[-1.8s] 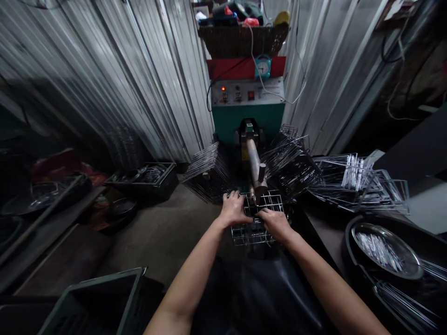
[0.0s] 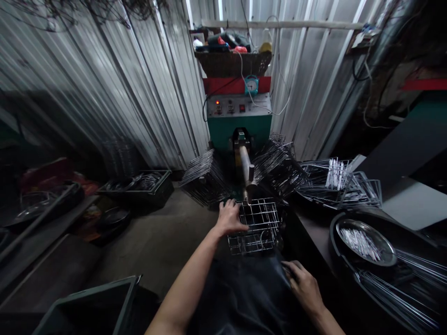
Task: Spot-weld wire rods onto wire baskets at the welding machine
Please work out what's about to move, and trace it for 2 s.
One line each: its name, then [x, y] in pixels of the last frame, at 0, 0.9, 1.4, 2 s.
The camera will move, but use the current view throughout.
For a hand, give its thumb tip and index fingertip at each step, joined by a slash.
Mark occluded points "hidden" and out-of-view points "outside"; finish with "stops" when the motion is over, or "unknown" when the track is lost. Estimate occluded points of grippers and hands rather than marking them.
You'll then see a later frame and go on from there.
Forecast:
wire basket: [254, 226] [251, 222] [250, 222] [239, 239]
left hand: [247, 229]/[242, 206] [244, 201]/[238, 203] [237, 203]/[234, 205] [204, 242]/[204, 246]
right hand: [289, 271]/[278, 264] [253, 199]/[256, 200] [253, 192]/[254, 193] [252, 210]/[253, 211]

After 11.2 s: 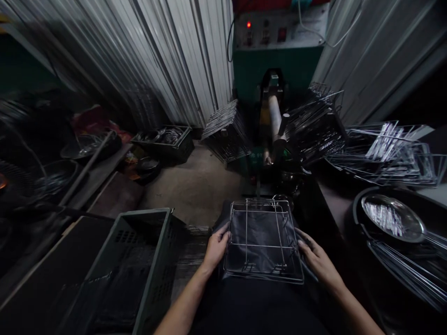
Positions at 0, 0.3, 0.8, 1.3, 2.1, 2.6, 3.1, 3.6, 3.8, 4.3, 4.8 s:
right hand: [300, 238]/[294, 228] [295, 239]/[292, 228] [294, 245]/[288, 232] [297, 250]/[289, 234] [293, 249]/[287, 235] [301, 251]/[294, 243] [300, 248]/[294, 243] [296, 235]/[291, 217] [295, 234]/[290, 221] [292, 238]/[286, 224] [294, 247]/[289, 232]

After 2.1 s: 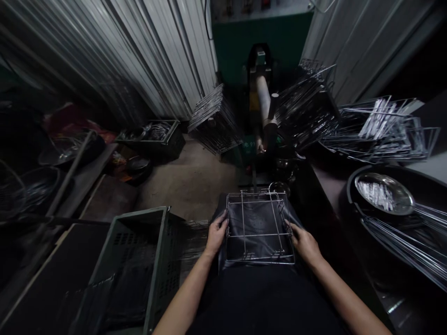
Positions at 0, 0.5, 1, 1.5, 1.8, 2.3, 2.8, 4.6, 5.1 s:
wire basket: [258, 228] [258, 231] [259, 232] [258, 229] [260, 229] [260, 228] [258, 230] [257, 207] [257, 207]
wire grid panel: hidden hidden hidden hidden hidden hidden hidden [215, 126] [228, 162]
left hand: [229, 220]/[228, 211] [222, 238]/[223, 219] [229, 223]/[228, 209] [225, 218]/[222, 206] [231, 217]/[230, 204] [231, 222]/[230, 209] [228, 230]/[228, 217] [236, 139]/[229, 134] unknown
right hand: [291, 234]/[284, 222] [299, 235]/[292, 228] [297, 233]/[292, 228] [293, 221]/[287, 204] [292, 220]/[286, 208] [289, 224]/[283, 211] [291, 232]/[286, 219] unknown

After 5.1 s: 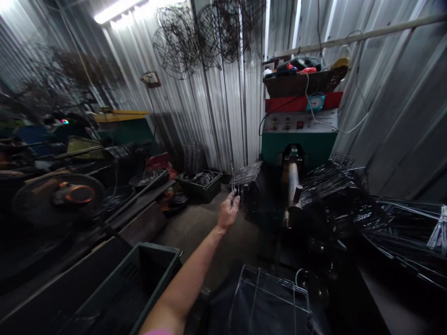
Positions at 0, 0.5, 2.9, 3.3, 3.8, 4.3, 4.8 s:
wire basket: [271, 302] [271, 302] outside outside [244, 266] [262, 269] [259, 258]
wire grid panel: [249, 229] [255, 329] hidden hidden hidden hidden hidden
short wire rods: hidden hidden outside outside [332, 323] [301, 295] hidden

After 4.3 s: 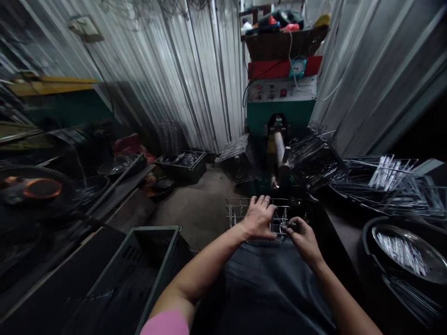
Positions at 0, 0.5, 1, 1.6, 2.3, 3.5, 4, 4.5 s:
wire basket: [257, 221] [256, 209] [255, 206] [256, 201] [259, 197] [260, 194] [260, 205] [258, 206]
short wire rods: [289, 225] hidden hidden hidden hidden hidden [320, 252] hidden
left hand: [274, 238]/[275, 208] [270, 222]/[272, 197] [264, 219]/[271, 195] [265, 208]/[270, 187] [267, 200]/[271, 182] [259, 197]/[261, 175] [248, 207]/[249, 189] [248, 209]/[249, 190]
right hand: [283, 227]/[288, 228] [282, 224]/[277, 215] [276, 216]/[271, 208] [275, 204]/[270, 200] [276, 196]/[272, 192] [304, 231]/[304, 229] [320, 247]/[318, 245] [308, 257]/[305, 256]

